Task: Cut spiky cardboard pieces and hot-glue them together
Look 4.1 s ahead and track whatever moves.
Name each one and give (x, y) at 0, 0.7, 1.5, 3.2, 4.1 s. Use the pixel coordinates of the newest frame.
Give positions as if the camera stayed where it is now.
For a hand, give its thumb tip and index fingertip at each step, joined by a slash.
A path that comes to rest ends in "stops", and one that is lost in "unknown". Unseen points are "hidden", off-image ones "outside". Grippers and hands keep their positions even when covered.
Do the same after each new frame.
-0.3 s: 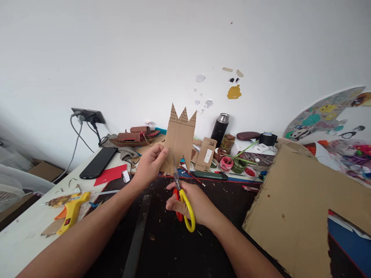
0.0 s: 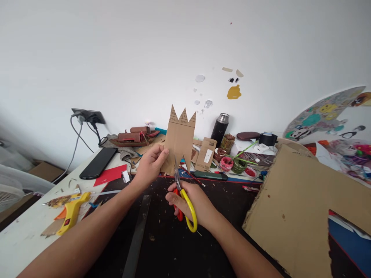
right hand: (162, 196)/(168, 193) (166, 189)/(170, 196) (168, 185)/(173, 197) unknown

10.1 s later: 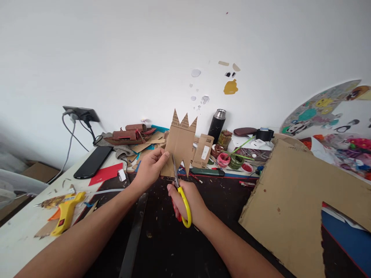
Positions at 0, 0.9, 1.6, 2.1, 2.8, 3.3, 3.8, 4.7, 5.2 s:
right hand: (165, 185)/(169, 194) (161, 189)/(166, 190) (159, 199)/(162, 186) (161, 185)/(165, 189) (164, 182)/(168, 192) (165, 181)/(170, 193) (166, 181)/(171, 194) (167, 183)/(171, 194) (166, 184)/(168, 193)

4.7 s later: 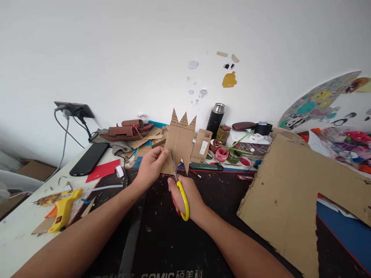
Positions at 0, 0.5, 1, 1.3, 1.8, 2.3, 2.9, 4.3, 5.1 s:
spiky brown cardboard piece: (179, 143) (178, 142) (177, 139) (178, 140) (178, 142) (176, 140) (150, 121) (152, 128) (137, 121)
scissors with yellow and red handles: (179, 185) (177, 184) (177, 183) (178, 184) (178, 185) (177, 181) (181, 179) (191, 169) (179, 178)
left hand: (172, 151)/(164, 159) (171, 150)/(164, 159) (169, 148)/(161, 157) (169, 149)/(162, 157) (171, 150)/(163, 158) (169, 149)/(162, 157) (144, 129)/(143, 137) (159, 139)/(157, 141) (146, 130)/(146, 139)
right hand: (166, 178)/(170, 189) (165, 180)/(167, 189) (159, 181)/(163, 186) (161, 178)/(166, 187) (164, 177)/(168, 190) (162, 178)/(166, 185) (165, 173)/(168, 180) (181, 159)/(177, 167) (171, 178)/(163, 176)

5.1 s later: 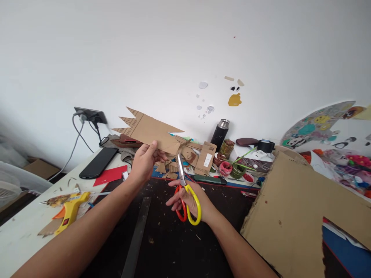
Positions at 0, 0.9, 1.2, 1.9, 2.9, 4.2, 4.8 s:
spiky brown cardboard piece: (152, 132) (160, 132) (165, 133) (165, 135) stops
left hand: (160, 140)/(157, 148) (163, 141)/(161, 148) (169, 145)/(165, 153) (168, 145)/(165, 151) stops
right hand: (180, 188)/(169, 186) (173, 186)/(169, 191) (172, 186)/(169, 192) (171, 187)/(169, 192) (171, 187)/(169, 192) stops

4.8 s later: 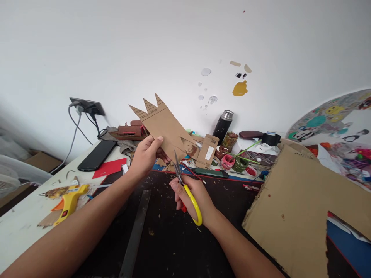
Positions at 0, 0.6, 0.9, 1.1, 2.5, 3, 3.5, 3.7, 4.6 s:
right hand: (171, 182)/(171, 188) (171, 181)/(171, 189) (172, 181)/(172, 190) (172, 180)/(173, 191) (174, 182)/(176, 194) (170, 182)/(173, 193) (168, 182)/(171, 190) (171, 180)/(174, 191) unknown

